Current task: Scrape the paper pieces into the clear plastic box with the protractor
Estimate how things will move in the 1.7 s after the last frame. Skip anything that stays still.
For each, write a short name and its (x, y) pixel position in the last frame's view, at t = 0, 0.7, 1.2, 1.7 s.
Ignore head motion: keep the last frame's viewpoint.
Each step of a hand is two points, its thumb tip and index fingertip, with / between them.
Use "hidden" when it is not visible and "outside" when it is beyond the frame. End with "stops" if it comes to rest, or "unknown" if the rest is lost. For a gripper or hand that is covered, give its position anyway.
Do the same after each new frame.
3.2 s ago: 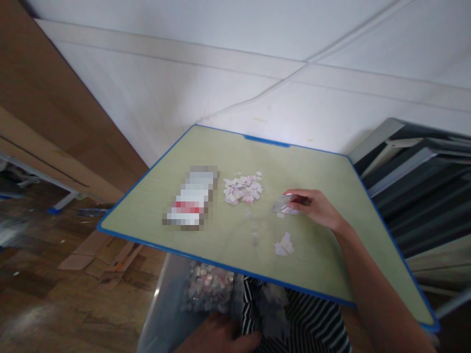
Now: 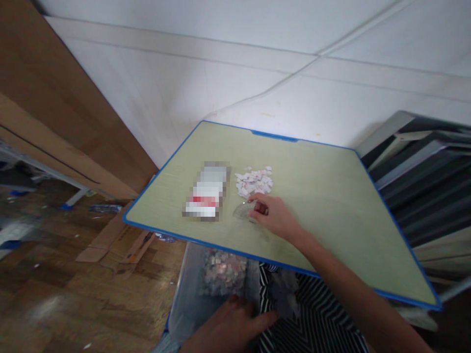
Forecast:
clear plastic protractor: (246, 212) (256, 222) (228, 232) (216, 236)
tiny paper scraps: (262, 227) (243, 228) (224, 246) hidden
left hand: (247, 339)/(274, 319) (247, 341)/(277, 319) (250, 341)/(273, 320) (248, 345)/(264, 327)
right hand: (251, 213)/(246, 205) (261, 225)/(265, 221) (233, 235)/(229, 228) (220, 241)/(214, 232)

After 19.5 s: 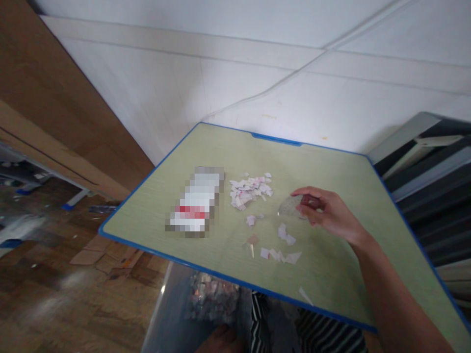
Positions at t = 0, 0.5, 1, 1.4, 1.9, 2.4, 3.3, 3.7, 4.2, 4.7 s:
clear plastic protractor: (291, 207) (291, 217) (274, 212) (267, 211) (262, 219) (267, 226) (263, 213) (258, 218) (264, 219) (255, 225)
white paper scrap: (251, 220) (251, 220) (251, 220) (251, 220) (242, 227) stops
right hand: (295, 206)/(289, 199) (293, 215)/(286, 211) (278, 212)/(271, 204) (273, 213)/(266, 204) (269, 218)/(261, 209) (274, 223)/(265, 217) (272, 215)/(262, 207) (266, 219)/(257, 211) (268, 217)/(258, 212) (261, 223)/(251, 217)

